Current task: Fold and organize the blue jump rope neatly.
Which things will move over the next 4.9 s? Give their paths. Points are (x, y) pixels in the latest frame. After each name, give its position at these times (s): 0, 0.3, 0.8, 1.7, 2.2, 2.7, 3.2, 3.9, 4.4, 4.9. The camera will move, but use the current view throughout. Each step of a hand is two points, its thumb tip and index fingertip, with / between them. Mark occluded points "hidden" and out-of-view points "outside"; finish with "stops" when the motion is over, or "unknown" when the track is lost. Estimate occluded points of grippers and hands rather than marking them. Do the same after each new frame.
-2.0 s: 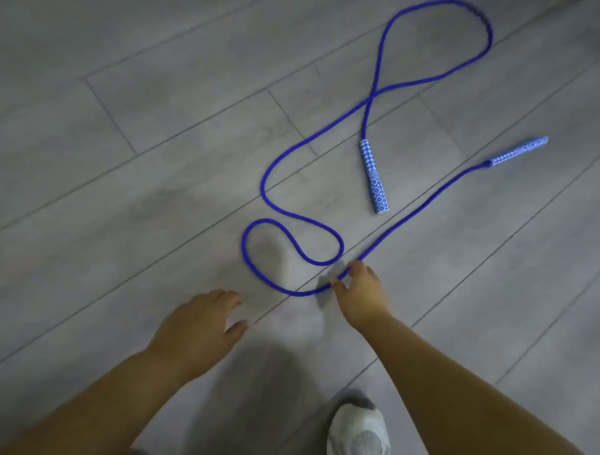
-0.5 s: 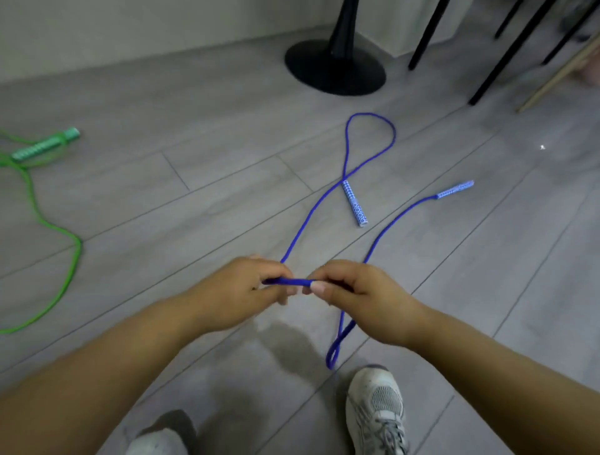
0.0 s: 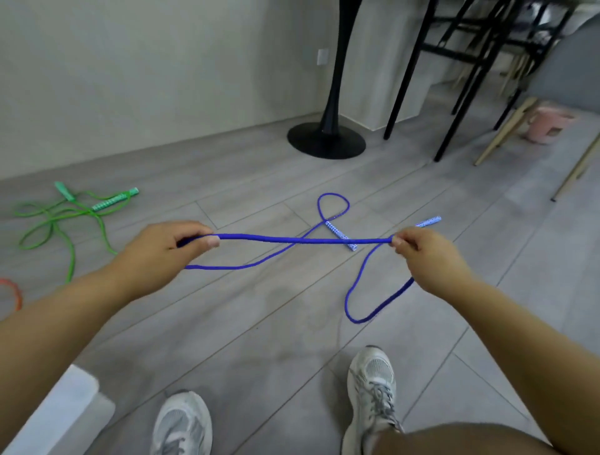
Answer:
blue jump rope: (307, 241) (292, 280) (315, 227) (259, 215) (264, 298) (344, 282) (273, 302) (303, 325) (292, 287) (278, 262)
left hand: (217, 238)/(221, 246) (291, 252)/(286, 253) (174, 258)/(168, 258) (95, 262)/(78, 275) (196, 239)/(190, 240) (137, 249)/(143, 264) (185, 228)/(196, 245) (147, 262)/(137, 283) (143, 193)/(154, 217) (172, 196)/(206, 204)
right hand: (395, 239)/(391, 246) (287, 285)/(281, 266) (419, 210)/(407, 223) (369, 187)/(359, 198) (214, 247)/(202, 254) (309, 232)/(316, 233) (190, 212)/(223, 174) (359, 163)/(348, 172) (261, 197)/(250, 214) (230, 171)/(231, 169)

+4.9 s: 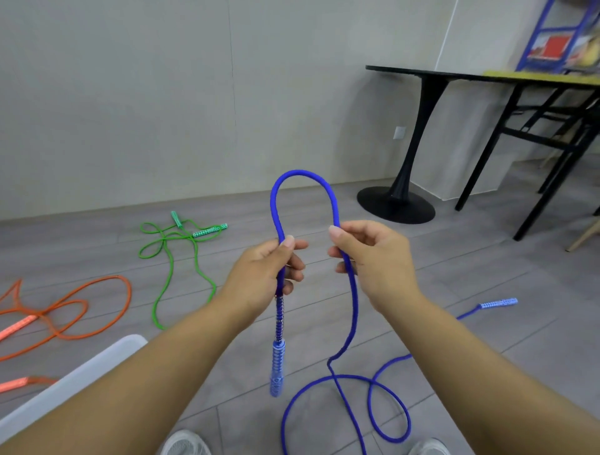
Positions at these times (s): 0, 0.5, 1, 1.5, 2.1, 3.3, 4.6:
blue jump rope: (354, 300) (326, 312) (298, 305) (301, 324) (313, 298) (353, 313) (305, 281)
left hand: (289, 238)/(309, 247) (297, 230)/(310, 244) (259, 213)/(277, 227) (265, 224)/(268, 248) (321, 263)/(320, 288) (290, 252)/(287, 269) (310, 248)/(317, 249)
right hand: (332, 228)/(333, 226) (291, 258)/(309, 246) (305, 317)/(301, 328) (323, 322)/(324, 333) (333, 243)/(353, 234) (336, 257)/(325, 264) (299, 287)/(293, 299)

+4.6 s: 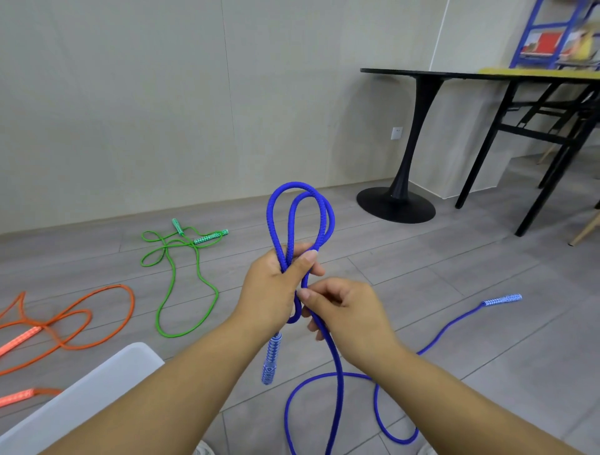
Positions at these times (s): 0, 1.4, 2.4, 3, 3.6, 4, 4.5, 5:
blue jump rope: (305, 281) (317, 273) (290, 265) (288, 262) (226, 242) (244, 247) (319, 298) (281, 272)
left hand: (309, 249)/(316, 249) (320, 287)/(292, 289) (302, 262)/(292, 276) (311, 249)/(313, 269) (240, 219)/(244, 241) (267, 235)/(244, 260) (352, 328)/(312, 312) (300, 270)/(284, 292)
right hand: (299, 288)/(294, 300) (342, 250)/(344, 235) (343, 249)/(336, 236) (305, 283)/(306, 263) (330, 323)/(338, 347) (352, 290)/(352, 298) (336, 243)/(339, 244) (358, 270)/(358, 261)

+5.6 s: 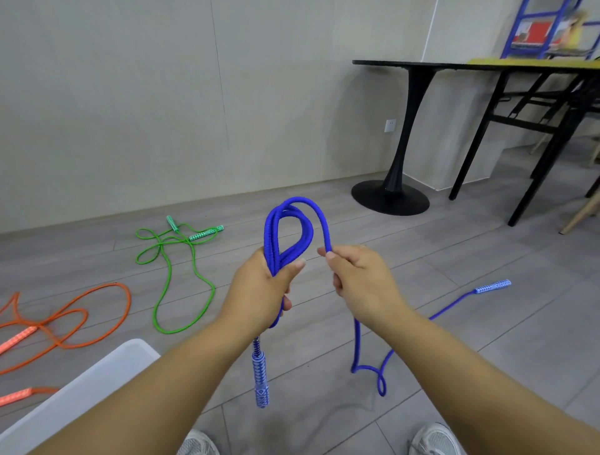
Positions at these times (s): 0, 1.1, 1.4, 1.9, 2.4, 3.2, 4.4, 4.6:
blue jump rope: (279, 258) (276, 252) (282, 253) (217, 233) (245, 244) (284, 267) (285, 255) (279, 252)
left hand: (300, 256)/(286, 269) (300, 237)/(301, 233) (308, 247)/(307, 247) (236, 208)/(231, 229) (259, 241)/(249, 249) (298, 269)/(286, 276) (315, 242)/(303, 266) (298, 245)/(303, 253)
right hand: (329, 249)/(314, 252) (288, 283)/(284, 298) (291, 285)/(293, 305) (320, 328)/(330, 350) (323, 273)/(319, 272) (353, 250)/(345, 233) (309, 272)/(287, 264) (303, 289)/(286, 260)

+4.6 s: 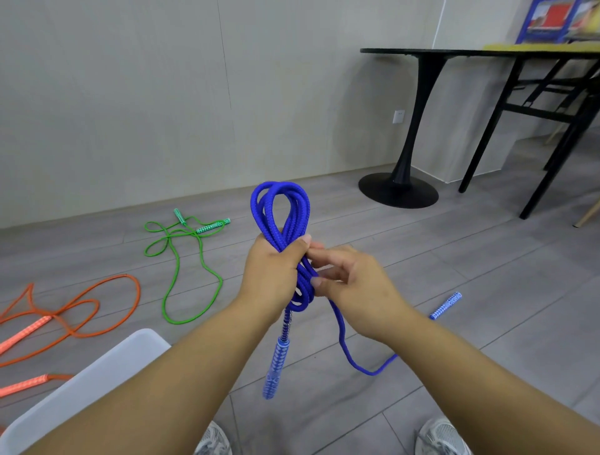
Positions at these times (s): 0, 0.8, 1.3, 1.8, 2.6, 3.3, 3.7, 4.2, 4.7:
blue jump rope: (287, 242) (220, 216) (318, 252) (312, 264) (297, 254) (298, 247) (283, 236) (242, 216) (288, 244)
left hand: (306, 235)/(311, 243) (242, 199)/(230, 218) (304, 219)/(327, 250) (333, 279)/(332, 266) (319, 251)/(298, 268) (325, 232)/(324, 240) (301, 219)/(307, 233) (263, 204)/(252, 208) (315, 248)/(289, 258)
right hand: (311, 279)/(294, 250) (352, 285)/(349, 299) (319, 224)/(323, 228) (339, 233)/(343, 209) (364, 213)/(364, 234) (329, 249)/(323, 227) (314, 270)/(333, 256) (330, 330)/(334, 348) (339, 241)/(332, 235)

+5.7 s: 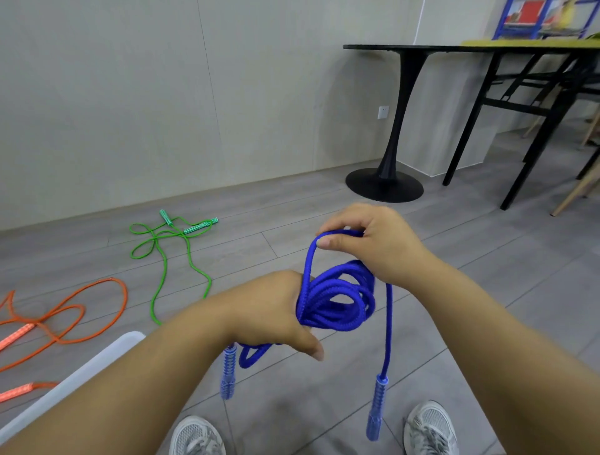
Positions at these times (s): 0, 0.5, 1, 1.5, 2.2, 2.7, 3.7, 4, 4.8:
blue jump rope: (323, 300) (310, 256) (257, 225) (282, 234) (326, 268) (286, 234) (324, 288) (319, 265) (274, 230)
left hand: (332, 352)/(308, 319) (333, 279)/(320, 255) (280, 222)/(268, 226) (306, 228)/(279, 246) (345, 300)/(324, 249) (308, 242)/(297, 243) (344, 325)/(323, 298) (331, 293)/(323, 236) (302, 226)/(281, 234)
right hand: (316, 240)/(313, 237) (342, 245)/(336, 253) (313, 264)/(320, 275) (314, 248)/(313, 250) (333, 243)/(327, 241) (314, 262)/(314, 274) (314, 242)/(316, 240) (329, 252)/(326, 248) (311, 266)/(306, 286)

